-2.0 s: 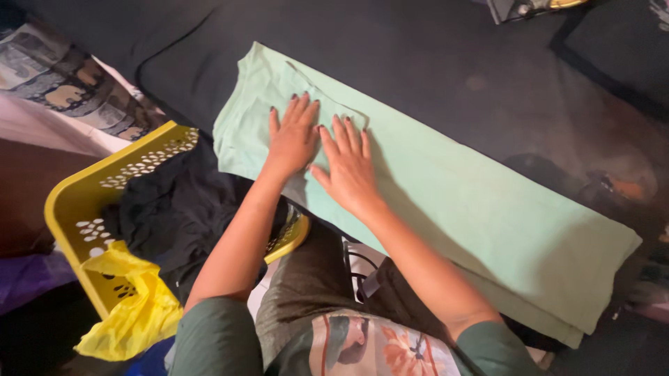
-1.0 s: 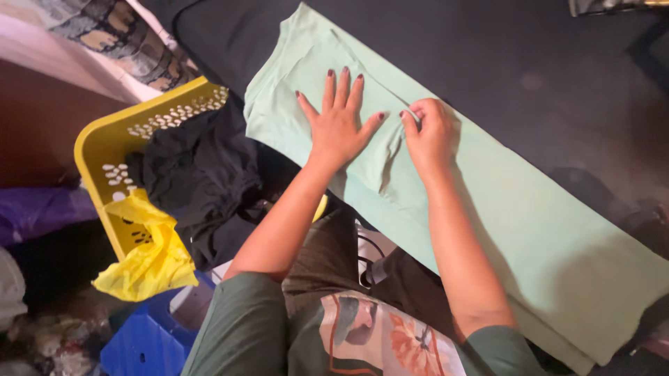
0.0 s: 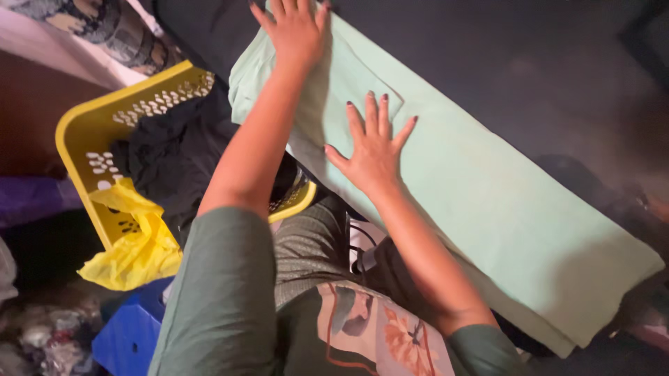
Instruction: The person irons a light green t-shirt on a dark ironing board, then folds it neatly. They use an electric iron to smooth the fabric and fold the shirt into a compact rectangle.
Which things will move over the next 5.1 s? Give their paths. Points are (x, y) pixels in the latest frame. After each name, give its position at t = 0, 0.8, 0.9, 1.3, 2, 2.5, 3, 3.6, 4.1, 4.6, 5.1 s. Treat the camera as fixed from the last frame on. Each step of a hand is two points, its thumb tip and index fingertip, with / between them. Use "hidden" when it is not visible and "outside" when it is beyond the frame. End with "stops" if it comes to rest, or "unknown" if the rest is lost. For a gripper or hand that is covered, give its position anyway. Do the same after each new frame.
light green t-shirt: (439, 178) (438, 177) (439, 178) (443, 171) (423, 161) (428, 159) (424, 160) (440, 180) (431, 165) (419, 161) (410, 174)
left hand: (323, 7)/outside (261, 90)/(254, 94) (261, 89)/(253, 95) (254, 91)/(253, 96) (262, 97)/(258, 101) (258, 92)/(254, 101) (313, 59)/(306, 25) (340, 68)/(307, 32) (423, 139)/(406, 96) (495, 281)/(511, 244) (486, 191)/(486, 150)
right hand: (327, 152)/(352, 106) (327, 155)/(349, 113) (327, 155)/(349, 114) (347, 109)/(356, 91) (307, 23)/(317, 17) (322, 16)/(324, 8) (321, 18)/(323, 8) (339, 61)/(350, 32) (505, 218)/(537, 197) (613, 243)/(641, 240) (620, 250)/(622, 258)

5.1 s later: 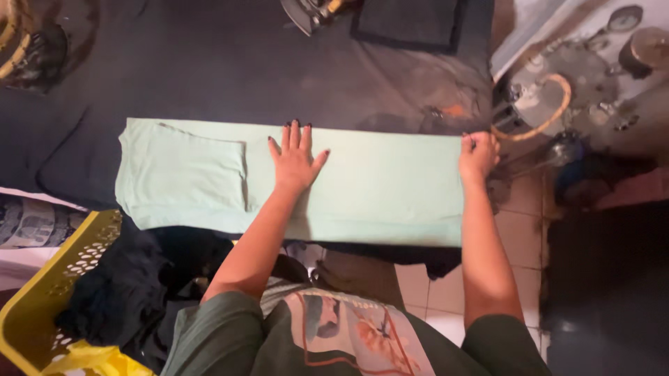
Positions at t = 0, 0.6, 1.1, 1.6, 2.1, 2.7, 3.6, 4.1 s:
light green t-shirt: (303, 183) (293, 184) (300, 172) (255, 170) (271, 178) stops
steam iron with wooden handle: (311, 13) outside (366, 34) (376, 191) (376, 187) (348, 172) (454, 157) (347, 115)
left hand: (330, 153)/(309, 127) (335, 145)/(317, 120) (323, 132)/(302, 107) (219, 178)/(203, 155) (185, 142)/(157, 124) (187, 154)/(164, 134) (189, 158)/(167, 140) (187, 160)/(162, 140)
right hand: (464, 137)/(471, 141) outside (353, 13)/(365, 9) (365, 197)/(377, 183) (354, 185)/(362, 165) (343, 166)/(360, 150) (455, 157)/(470, 160) (345, 98)/(357, 93)

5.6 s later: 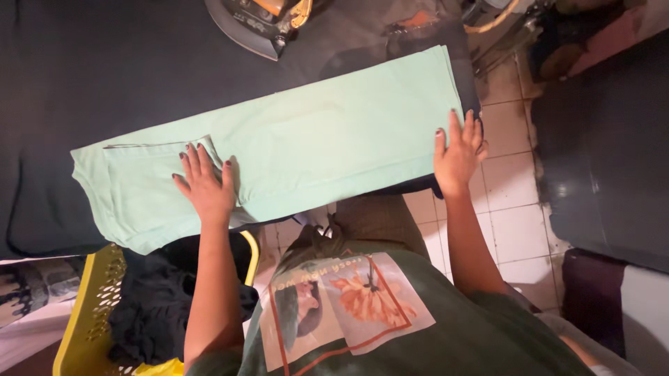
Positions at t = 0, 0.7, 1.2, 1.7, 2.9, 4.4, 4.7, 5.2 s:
light green t-shirt: (282, 148) (282, 144) (274, 152) (309, 145) (227, 148) (249, 160) (237, 165) (311, 126)
left hand: (228, 165)/(198, 148) (318, 203)/(318, 180) (227, 175)/(193, 160) (300, 173)/(282, 143) (155, 167)/(130, 160) (156, 126)/(133, 113) (137, 199)/(121, 197) (215, 150)/(196, 149)
right hand: (435, 133)/(453, 113) (454, 116)/(460, 113) (457, 108)/(451, 96) (512, 56)/(517, 30) (318, 129)/(311, 119) (279, 132)/(287, 95) (317, 128)/(327, 111) (385, 80)/(394, 63)

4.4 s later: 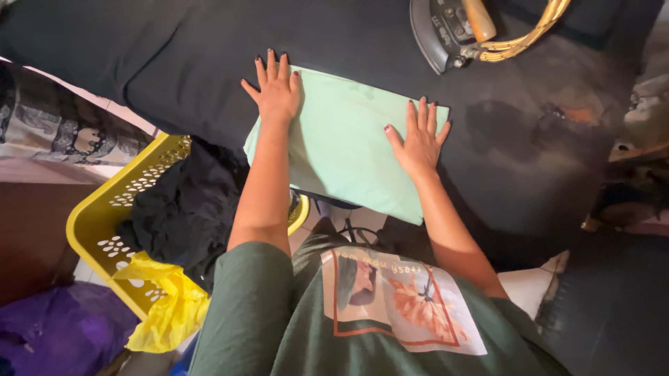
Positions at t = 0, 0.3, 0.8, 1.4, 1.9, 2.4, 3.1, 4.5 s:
light green t-shirt: (350, 141) (340, 140) (422, 141) (424, 135) (422, 132) (426, 128) (416, 135) (430, 119)
steam iron with wooden handle: (447, 29) (447, 29) (447, 29) (447, 29) (447, 29) (447, 29) (447, 29) (434, 119)
left hand: (295, 76)/(282, 56) (248, 124)/(237, 116) (333, 118)/(319, 109) (349, 161)/(332, 163) (334, 159)/(320, 163) (403, 127)/(394, 94) (364, 58)/(356, 58) (358, 115)/(349, 110)
right hand: (389, 131)/(413, 106) (421, 146)/(436, 135) (508, 135)/(525, 126) (477, 181)/(495, 166) (480, 177)/(500, 157) (452, 137)/(473, 117) (489, 103)/(507, 89) (440, 115)/(463, 78)

